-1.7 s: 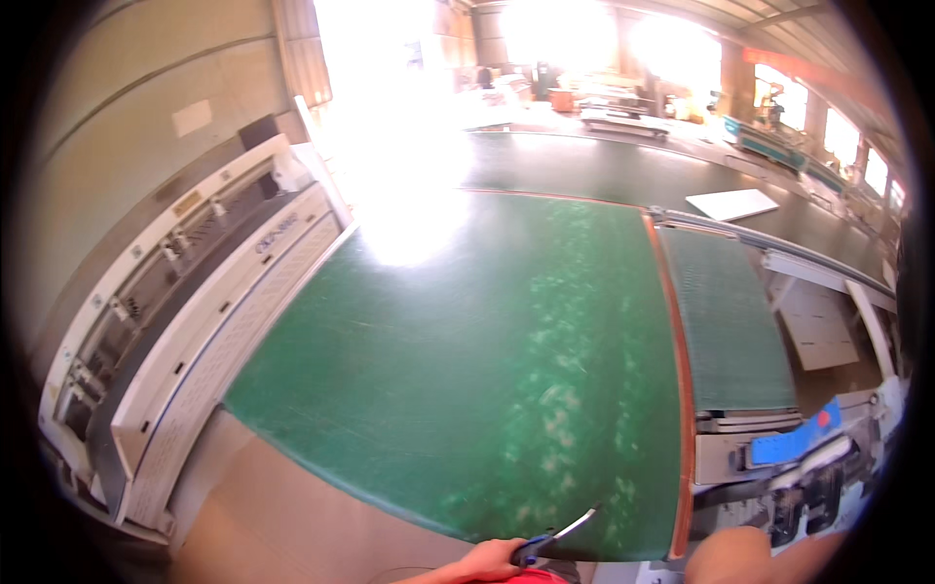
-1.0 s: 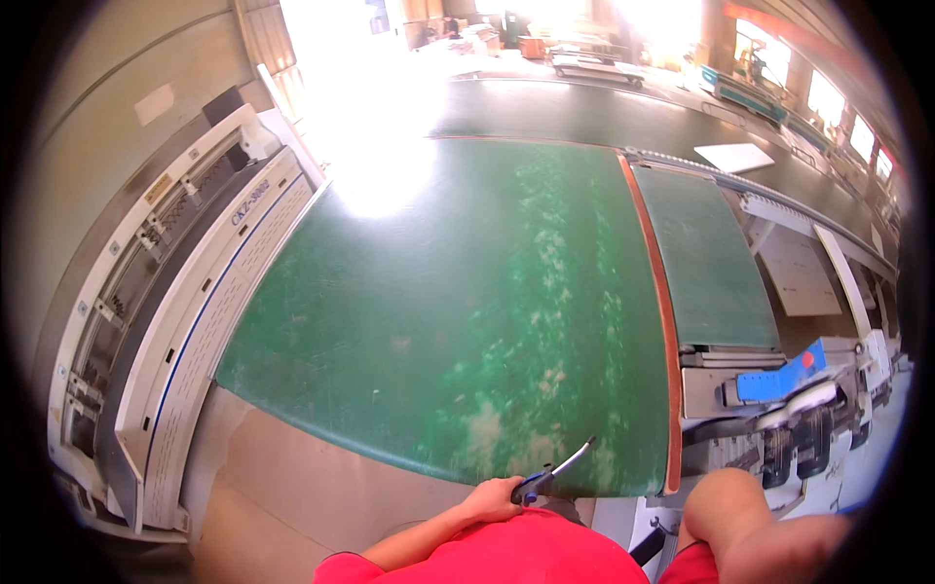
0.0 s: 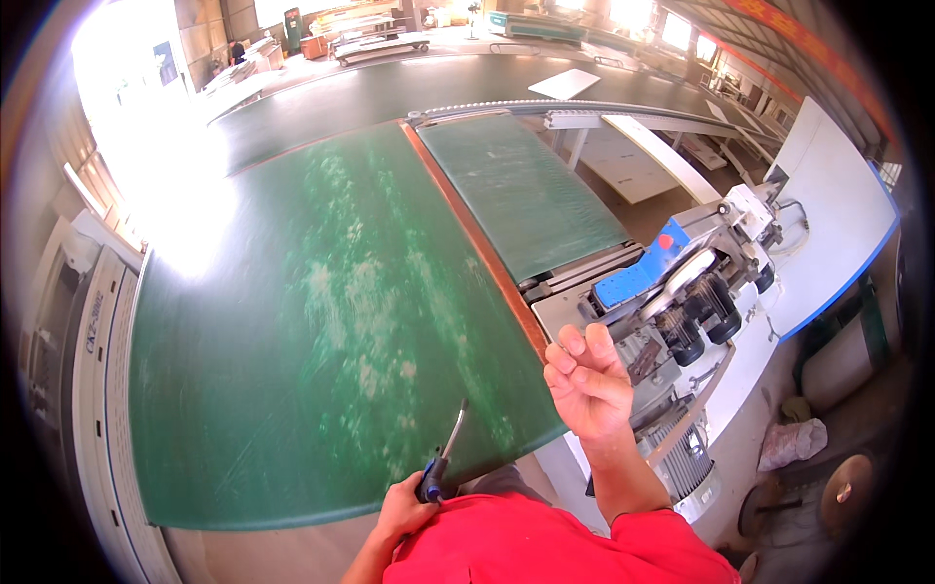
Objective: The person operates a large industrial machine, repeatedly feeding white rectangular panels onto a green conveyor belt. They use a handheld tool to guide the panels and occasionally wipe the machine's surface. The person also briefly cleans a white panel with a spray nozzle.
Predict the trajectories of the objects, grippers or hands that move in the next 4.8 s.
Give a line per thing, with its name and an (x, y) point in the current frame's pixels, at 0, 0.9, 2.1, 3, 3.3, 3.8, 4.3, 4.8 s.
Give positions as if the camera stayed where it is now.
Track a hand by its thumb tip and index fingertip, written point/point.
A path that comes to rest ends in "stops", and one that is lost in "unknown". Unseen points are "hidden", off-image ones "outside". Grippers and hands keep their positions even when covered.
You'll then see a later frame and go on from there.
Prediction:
black and blue air blow gun: (437, 470) (472, 500) (500, 430) (520, 354) (516, 359) (461, 421) (385, 465) (553, 497)
long white rectangular panel: (663, 155) (663, 155) (663, 155) (556, 192) (531, 202) (429, 213) (311, 228) (311, 228)
left hand: (439, 501)/(430, 477) (461, 525)/(467, 493) (504, 455)/(497, 422) (527, 363)/(516, 346) (533, 365)/(514, 355) (477, 431)/(467, 413) (396, 494)/(393, 474) (536, 521)/(542, 512)
right hand: (576, 379)/(603, 352) (609, 348)/(596, 353) (554, 314)/(558, 321) (605, 230)/(613, 222) (572, 238)/(580, 231) (434, 297)/(434, 289) (363, 428)/(354, 417) (560, 498)/(557, 486)

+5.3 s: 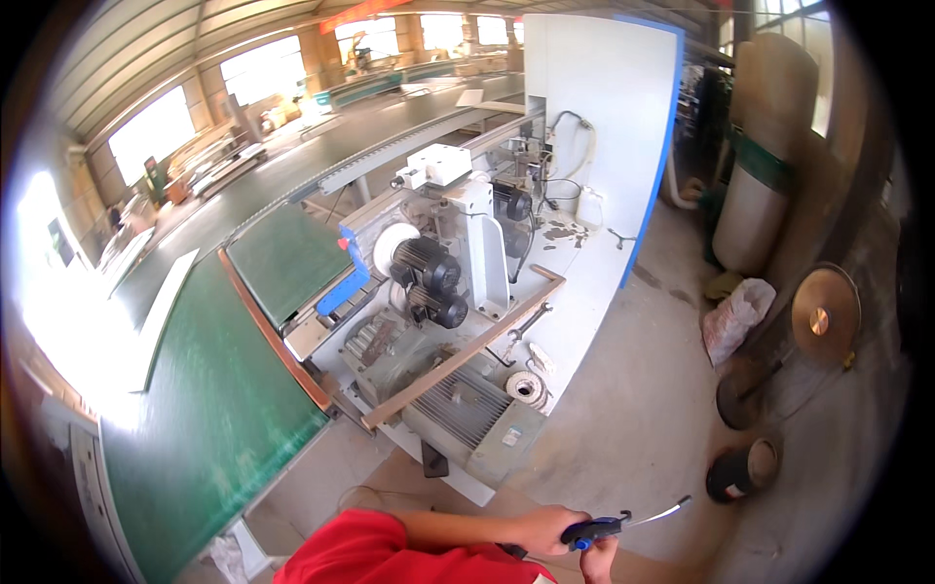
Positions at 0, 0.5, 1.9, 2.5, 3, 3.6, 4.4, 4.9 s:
black and blue air blow gun: (599, 529) (679, 427) (691, 203) (670, 171) (640, 149) (660, 169) (648, 155) (647, 174)
left hand: (571, 545)/(588, 527) (666, 449)/(673, 432) (694, 207)/(689, 208) (677, 174)/(669, 174) (648, 152)/(646, 152) (666, 167)/(665, 169) (656, 155)/(654, 156) (645, 174)/(652, 172)
right hand: (584, 532)/(582, 527) (673, 444)/(671, 438) (708, 213)/(706, 211) (675, 168)/(671, 169) (632, 146)/(628, 142) (584, 147)/(582, 149) (624, 126)/(623, 124) (597, 141)/(593, 139)

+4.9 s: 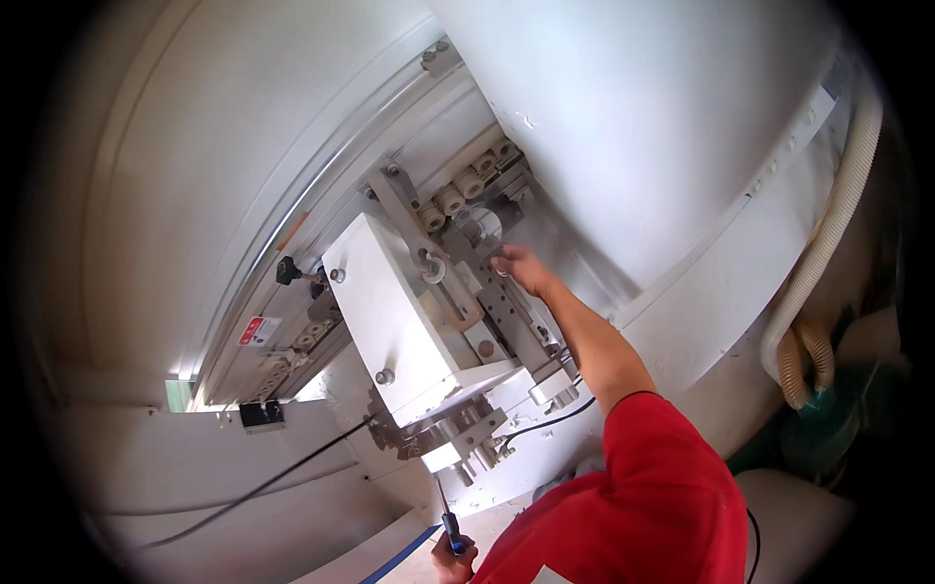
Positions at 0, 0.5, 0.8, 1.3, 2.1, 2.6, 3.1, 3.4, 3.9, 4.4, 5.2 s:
black and blue air blow gun: (451, 527) (457, 516) (453, 513) (449, 515) (455, 513) (453, 508) (464, 511) (465, 513) (492, 521) (497, 527) outside
left hand: (440, 529)/(453, 543) (461, 527)/(465, 530) (462, 526)/(464, 528) (466, 534)/(461, 529) (471, 535)/(467, 529) (465, 530)/(462, 525) (476, 529)/(472, 522) (464, 514)/(469, 509) (494, 531)/(494, 525) (508, 541)/(495, 530) outside
right hand: (492, 264)/(483, 254) (500, 267)/(496, 250) (497, 263)/(495, 262) (507, 267)/(505, 241) (519, 280)/(522, 252) (598, 305)/(599, 300) (493, 263)/(490, 254) (558, 288)/(561, 282) (568, 292)/(565, 272) (654, 358)/(663, 354) (468, 417)/(461, 383)

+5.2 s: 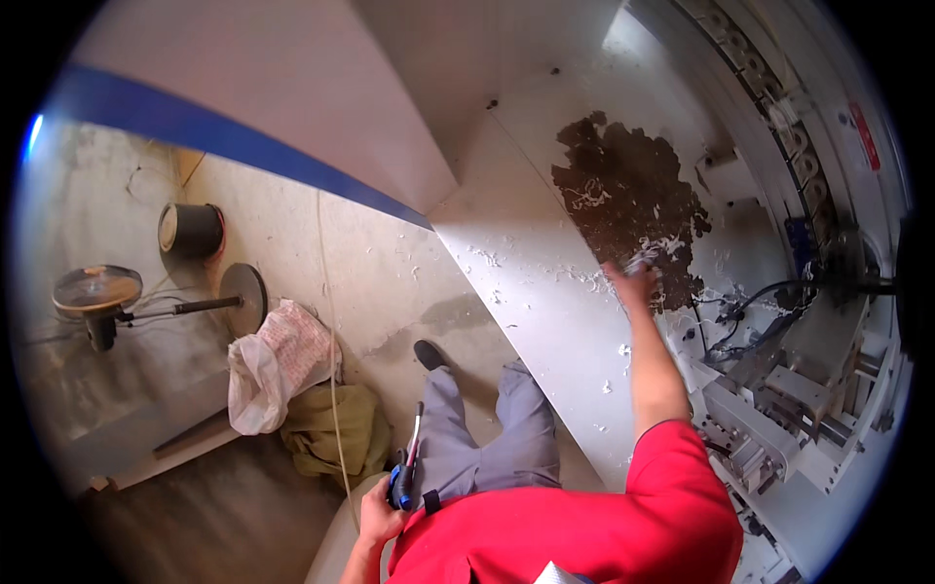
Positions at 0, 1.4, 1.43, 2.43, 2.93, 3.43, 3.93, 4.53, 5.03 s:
black and blue air blow gun: (405, 479) (305, 488) (303, 484) (162, 275) (150, 115) (167, 39) outside outside outside
bunch of curly white shavings: (640, 261) (133, 468) (131, 466) hidden hidden hidden hidden hidden hidden
left hand: (410, 499)/(402, 476) (311, 488)/(311, 488) (308, 485)/(309, 484) (162, 278)/(166, 277) (142, 127)/(150, 118) (156, 51)/(164, 44) outside outside outside
right hand: (607, 269)/(644, 260) (132, 474)/(129, 467) (132, 473)/(129, 466) (195, 190)/(200, 188) (186, 38)/(193, 39) outside outside outside outside

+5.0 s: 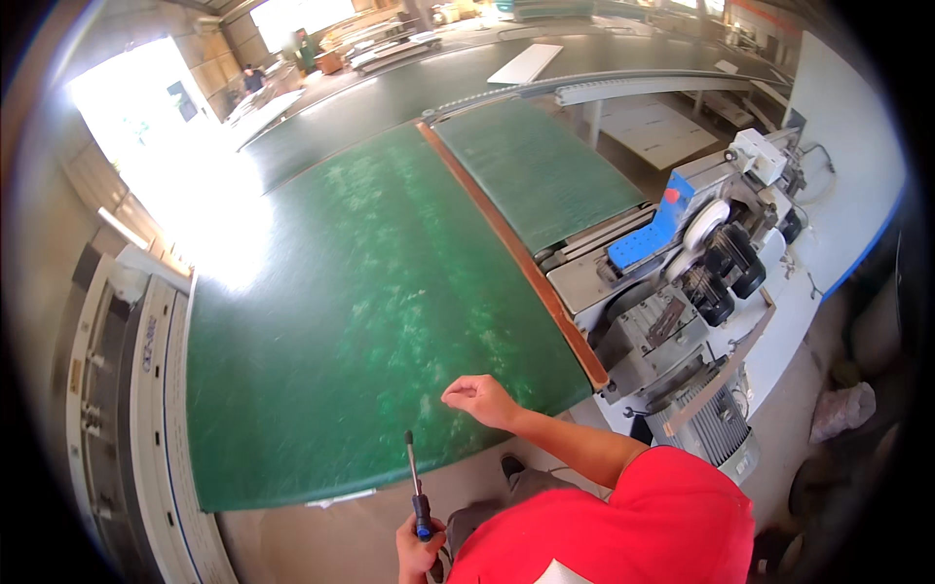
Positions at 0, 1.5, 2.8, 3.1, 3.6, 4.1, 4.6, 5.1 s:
black and blue air blow gun: (422, 511) (474, 414) (482, 418) (490, 424) (501, 433) (514, 443) (511, 442) (517, 430)
left hand: (444, 534)/(439, 528) (476, 436)/(470, 424) (489, 441)/(480, 429) (496, 446)/(488, 437) (502, 456)/(499, 439) (500, 463)/(509, 436) (494, 463)/(508, 436) (496, 454)/(510, 426)
right hand: (450, 399)/(446, 399) (492, 328)/(488, 332) (502, 326)/(497, 330) (511, 322)/(507, 325) (519, 298)/(518, 302) (514, 247)/(512, 248) (522, 256)/(520, 258) (525, 271)/(524, 273)

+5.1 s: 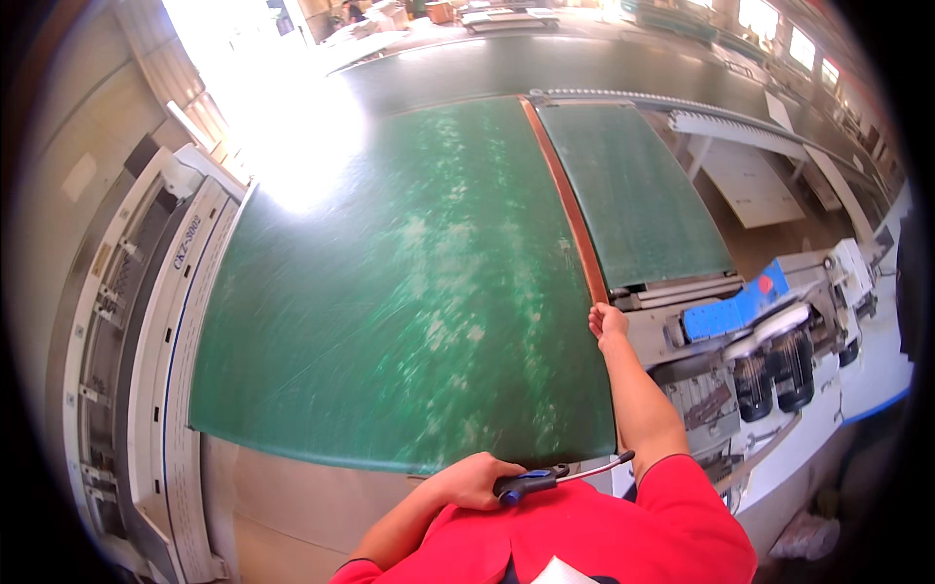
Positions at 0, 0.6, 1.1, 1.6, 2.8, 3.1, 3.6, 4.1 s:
black and blue air blow gun: (535, 482) (502, 457) (511, 455) (512, 452) (500, 457) stops
left hand: (506, 498)/(529, 474) (498, 480)/(502, 452) (501, 472)/(507, 448) (503, 469)/(508, 446) (495, 475)/(505, 451) stops
right hand: (598, 302)/(596, 304) (559, 339)/(556, 342) (550, 374)/(546, 377) stops

